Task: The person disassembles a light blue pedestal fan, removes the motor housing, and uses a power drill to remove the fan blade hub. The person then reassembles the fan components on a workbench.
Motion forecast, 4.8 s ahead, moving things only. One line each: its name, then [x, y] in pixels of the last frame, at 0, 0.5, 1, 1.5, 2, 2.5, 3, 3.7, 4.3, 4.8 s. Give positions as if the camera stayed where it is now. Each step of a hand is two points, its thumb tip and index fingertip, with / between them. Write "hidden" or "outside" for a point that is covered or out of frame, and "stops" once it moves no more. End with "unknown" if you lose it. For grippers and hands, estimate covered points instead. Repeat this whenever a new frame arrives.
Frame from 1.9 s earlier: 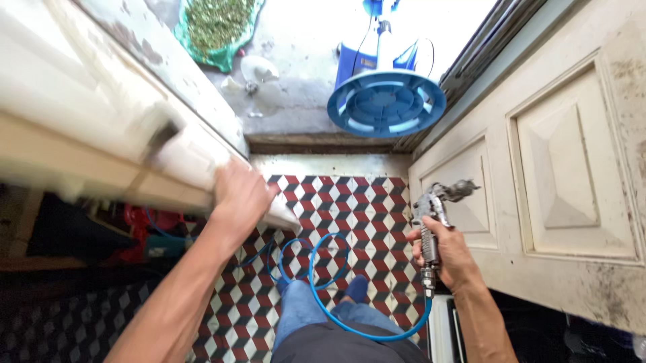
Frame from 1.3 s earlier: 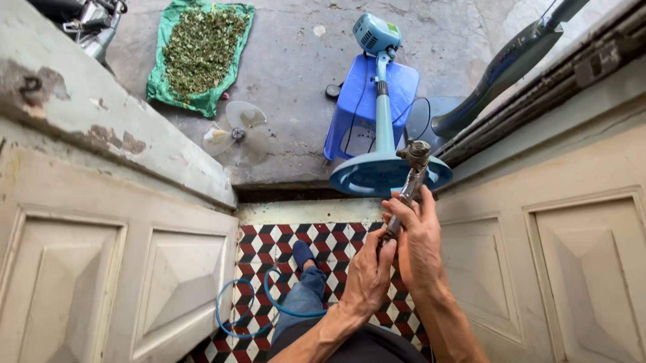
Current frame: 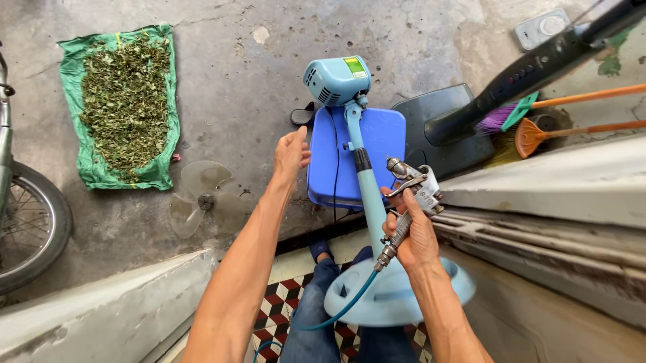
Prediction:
metal air spray gun with blue hose: [418, 192] [376, 134] [372, 133] [381, 133] [393, 129] [410, 143] [407, 146] [399, 184] [368, 204] [320, 178]
light blue pedestal fan: [364, 171] [354, 135] [351, 134] [356, 131] [367, 135] [372, 166] [371, 163] [353, 165] [300, 153] [289, 161]
light blue motor housing cover: [335, 80] [334, 83] [332, 82] [340, 77] [356, 71] [366, 74] [364, 72] [359, 73] [339, 67] [331, 74]
blue plastic stool: [355, 156] [355, 156] [355, 156] [355, 156] [355, 156] [355, 156] [355, 156] [343, 156] [311, 148] [311, 148]
left hand: [303, 128]/[302, 135] [332, 70]/[293, 85] [333, 72]/[294, 81] [350, 67]/[303, 70] [338, 76]/[327, 59] [346, 99]/[331, 77] [350, 136]/[339, 126] [315, 137]/[307, 141] [314, 146]/[302, 136] [200, 323]/[196, 315]
right hand: [410, 192]/[400, 190] [371, 129]/[362, 132] [363, 126]/[356, 130] [373, 127]/[361, 131] [388, 123]/[373, 125] [401, 138]/[390, 150] [392, 159]/[392, 164] [381, 188]/[381, 194] [343, 204]/[342, 211] [297, 197]/[290, 198]

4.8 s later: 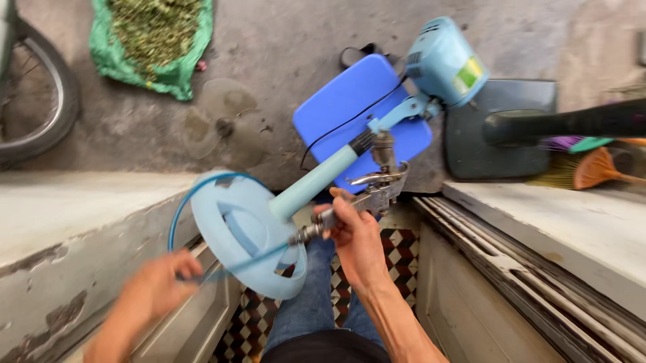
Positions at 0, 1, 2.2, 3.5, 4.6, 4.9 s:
metal air spray gun with blue hose: [380, 188] outside [440, 79] [423, 99] [445, 58] [437, 57]
light blue pedestal fan: [348, 154] [364, 147] [388, 105] [385, 113] [375, 107] [376, 106]
light blue motor housing cover: [446, 63] [455, 54] [485, 7] [486, 22] [470, 9] [472, 10]
left hand: [204, 286]/[201, 276] [318, 204]/[304, 168] [335, 172]/[325, 138] [328, 176]/[324, 143] [323, 167]/[321, 135] [326, 171]/[324, 135]
right hand: [346, 203]/[335, 197] [607, 173]/[623, 148] [432, 102]/[449, 85] [430, 124]/[440, 100] [440, 79]/[457, 71] [442, 79]/[455, 68]

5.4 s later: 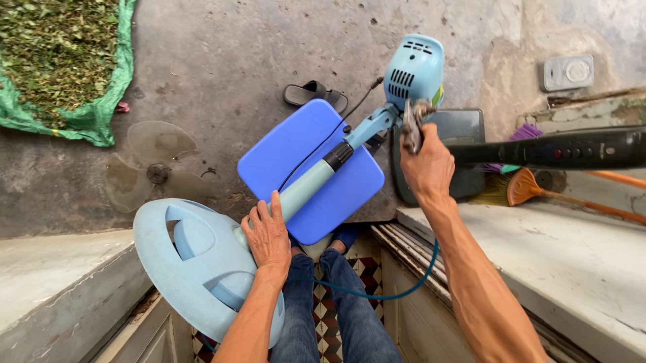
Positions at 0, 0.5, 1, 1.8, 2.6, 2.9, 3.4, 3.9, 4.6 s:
metal air spray gun with blue hose: [413, 125] [383, 119] [388, 142] [391, 144] [380, 118] [416, 132] [426, 208] [390, 212] [374, 187]
light blue pedestal fan: [329, 164] [330, 168] [330, 166] [332, 163] [330, 169] [331, 170] [331, 168] [332, 168] [311, 168]
light blue motor housing cover: [415, 71] [416, 78] [417, 79] [434, 113] [435, 115] [434, 115] [432, 116] [433, 117] [414, 125]
left hand: [276, 225]/[272, 191] [278, 228]/[274, 195] [287, 229]/[276, 195] [284, 211]/[274, 183] [287, 215]/[275, 187] [287, 215]/[276, 188] [286, 213]/[276, 190] [288, 214]/[277, 188] [268, 210]/[259, 182]
right hand: [400, 138]/[416, 135] [389, 139]/[400, 127] [390, 163]/[403, 150] [395, 163]/[406, 151] [383, 137]/[396, 129] [411, 144]/[428, 146] [415, 225]/[448, 206] [384, 231]/[382, 233] [447, 167]/[436, 165]

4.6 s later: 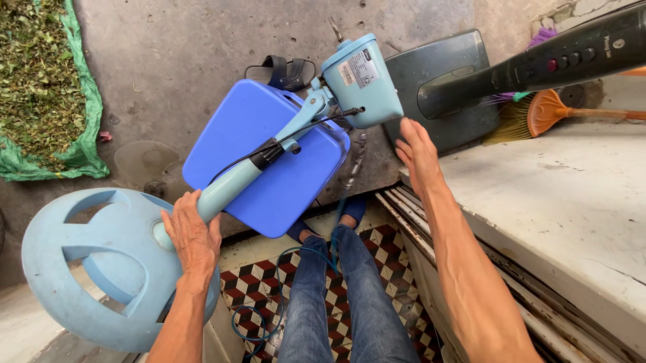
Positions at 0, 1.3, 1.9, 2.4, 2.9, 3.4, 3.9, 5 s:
light blue pedestal fan: [257, 161] [274, 147] [300, 132] [299, 132] [303, 128] [303, 128] [306, 130] outside
light blue motor housing cover: [363, 84] [363, 81] [367, 83] [367, 88] [369, 91] [368, 90] [365, 93] [196, 276]
left hand: [220, 216]/[197, 191] [312, 79]/[293, 62] [344, 54]/[342, 70] [338, 61]/[337, 75] [337, 59]/[337, 76] [336, 58]/[336, 81] [322, 59]/[325, 81] [59, 281]/[152, 213]
right hand: [409, 126]/[408, 122] [385, 97]/[395, 93] [385, 98]/[394, 93] [386, 106]/[395, 97] [384, 109]/[398, 98] [384, 106]/[401, 97] [375, 105]/[412, 106] outside/[282, 284]

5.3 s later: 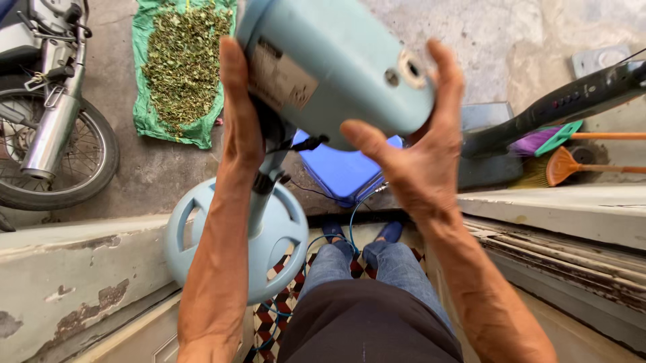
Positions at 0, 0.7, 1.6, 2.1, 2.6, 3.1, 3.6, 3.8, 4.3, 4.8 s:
light blue pedestal fan: [263, 185] [353, 132] [334, 142] [334, 149] [343, 130] [345, 125] [345, 124] [346, 124] [354, 117] [354, 117]
light blue motor housing cover: [338, 73] [443, 26] [421, 76] [453, 112] [440, 161] [451, 135] [456, 123] [452, 126] [449, 141] [445, 143]
left hand: [229, 70]/[262, 43] [281, 11]/outside [325, 6]/outside [330, 14]/outside outside outside outside outside [368, 159]/[373, 134] [373, 167]/[376, 152]
right hand: [346, 134]/[437, 46] [419, 123]/[615, 10] [388, 154]/[524, 55] [411, 181]/[555, 108] [400, 211]/[501, 172] [391, 178]/[484, 160] [400, 173]/[494, 137] [398, 175]/[491, 135] [401, 189]/[495, 146] [393, 181]/[483, 151]

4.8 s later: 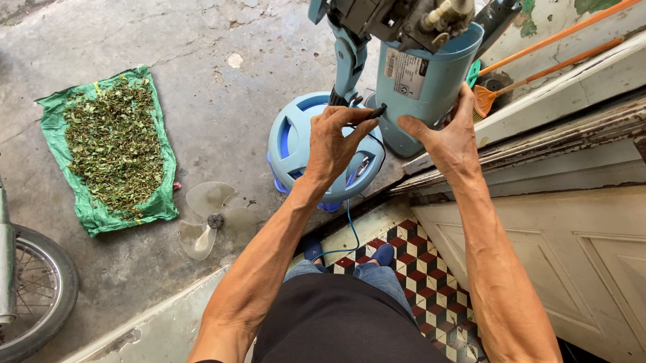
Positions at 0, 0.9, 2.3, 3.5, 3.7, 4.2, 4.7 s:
light blue pedestal fan: [340, 99] [340, 99] [340, 99] [352, 106] [351, 107] [344, 115] [344, 112]
light blue motor housing cover: [424, 79] [427, 81] [432, 71] [428, 86] [426, 87] [443, 100] [446, 105]
left hand: [375, 125]/[371, 113] [377, 111]/[377, 113] [381, 100]/[382, 97] [354, 109]/[338, 55] [352, 112]/[338, 58] [360, 130]/[332, 90] [355, 127]/[337, 82]
right hand: [399, 125]/[451, 75] [391, 122]/[462, 70] [396, 112]/[473, 59] [397, 122]/[476, 68] [396, 124]/[475, 67] [404, 143]/[472, 99] [407, 148]/[462, 113]

